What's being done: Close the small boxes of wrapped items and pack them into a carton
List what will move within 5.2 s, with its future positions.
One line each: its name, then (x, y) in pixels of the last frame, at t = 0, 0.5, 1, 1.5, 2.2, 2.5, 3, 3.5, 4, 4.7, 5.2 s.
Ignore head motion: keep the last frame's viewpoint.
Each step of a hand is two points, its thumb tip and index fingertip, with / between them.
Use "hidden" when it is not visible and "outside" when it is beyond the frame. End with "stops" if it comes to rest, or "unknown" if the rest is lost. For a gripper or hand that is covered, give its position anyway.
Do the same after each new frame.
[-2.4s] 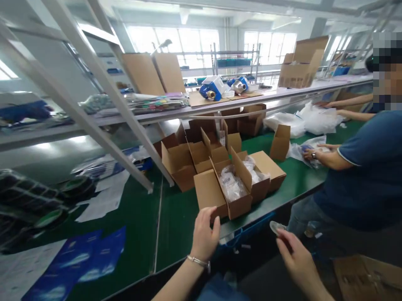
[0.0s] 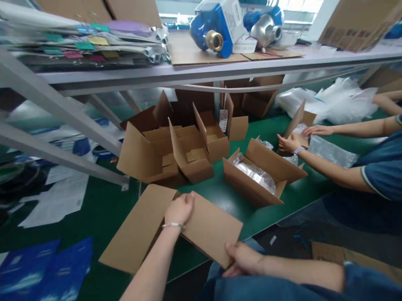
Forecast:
small brown cardboard box: (210, 229) (182, 224) (179, 232) stops
small brown cardboard box: (254, 180) (248, 176) (219, 198) (219, 202) (238, 214) (236, 213) (246, 220) (242, 218) (245, 218) (231, 217) (234, 218)
left hand: (195, 196)/(192, 201) (208, 238)/(210, 243) (236, 235)/(210, 231) (229, 208)/(210, 203) (224, 242)/(220, 223) (222, 222)/(202, 206) (220, 226)/(224, 218) (238, 251)/(232, 206) (252, 247)/(239, 213) (251, 237)/(238, 207) (253, 237)/(242, 207)
right hand: (228, 246)/(222, 255) (289, 190)/(283, 184) (235, 237)/(227, 239) (229, 200)/(227, 189) (273, 207)/(264, 198) (253, 208)/(248, 187) (273, 201)/(261, 203) (266, 227)/(239, 210) (264, 237)/(244, 218) (258, 229)/(243, 222) (264, 232)/(250, 226)

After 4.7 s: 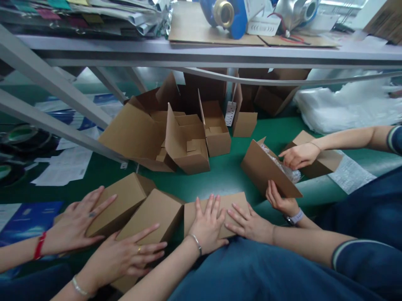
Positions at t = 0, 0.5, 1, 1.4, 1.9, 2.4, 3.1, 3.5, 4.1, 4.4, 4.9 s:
small brown cardboard box: (217, 217) (219, 221) (157, 209) (134, 209) stops
small brown cardboard box: (270, 170) (270, 170) (270, 170) (267, 172) (226, 186) (221, 207) (221, 226) (223, 225) (218, 226) (218, 221) (197, 211)
small brown cardboard box: (312, 155) (312, 155) (312, 155) (312, 155) (312, 155) (312, 155) (312, 155) (312, 155) (312, 155) (312, 155) (257, 192)
left hand: (232, 244)/(226, 210) (233, 245)/(230, 211) (169, 209)/(159, 193) (224, 204)/(217, 189) (215, 185)/(207, 181) (203, 207)/(199, 187) (213, 261)/(216, 215) (222, 266)/(216, 219) (219, 254)/(212, 219) (221, 251)/(213, 216) (213, 226)/(189, 215)
right hand: (242, 236)/(227, 226) (247, 241)/(233, 233) (280, 199)/(283, 180) (268, 183)/(267, 175) (267, 196)/(267, 199) (241, 207)/(246, 185) (243, 243)/(218, 218) (238, 253)/(220, 225) (240, 243)/(226, 228) (241, 234)/(226, 227) (254, 190)/(264, 172)

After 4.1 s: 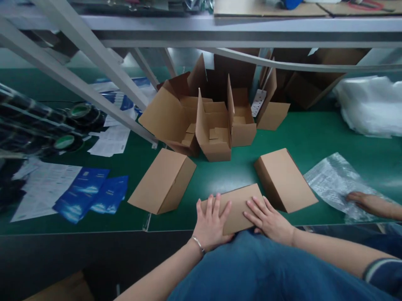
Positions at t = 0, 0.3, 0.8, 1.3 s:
small brown cardboard box: (235, 211) (235, 206) (218, 195) (207, 202)
small brown cardboard box: (284, 180) (284, 180) (277, 185) (246, 204)
left hand: (236, 236)/(231, 203) (238, 233)/(232, 201) (232, 210)/(210, 196) (223, 228)/(212, 206)
right hand: (256, 230)/(244, 214) (257, 223)/(244, 214) (276, 184)/(288, 167) (244, 193)/(259, 180)

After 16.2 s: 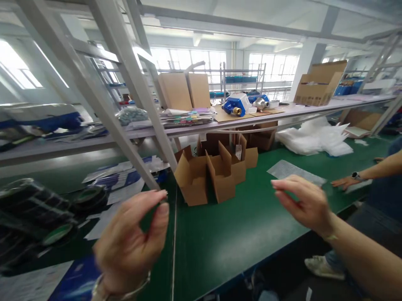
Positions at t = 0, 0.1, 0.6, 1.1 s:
empty open cardboard box: (250, 156) (250, 156) (246, 150) (276, 146)
empty open cardboard box: (192, 179) (192, 179) (192, 166) (181, 170)
left hand: (160, 215)/(154, 201) (193, 193)/(187, 182) (221, 177)/(213, 184) (203, 186)/(197, 187)
right hand: (279, 200)/(273, 188) (256, 180)/(251, 171) (250, 153)/(250, 149) (275, 146)/(277, 146)

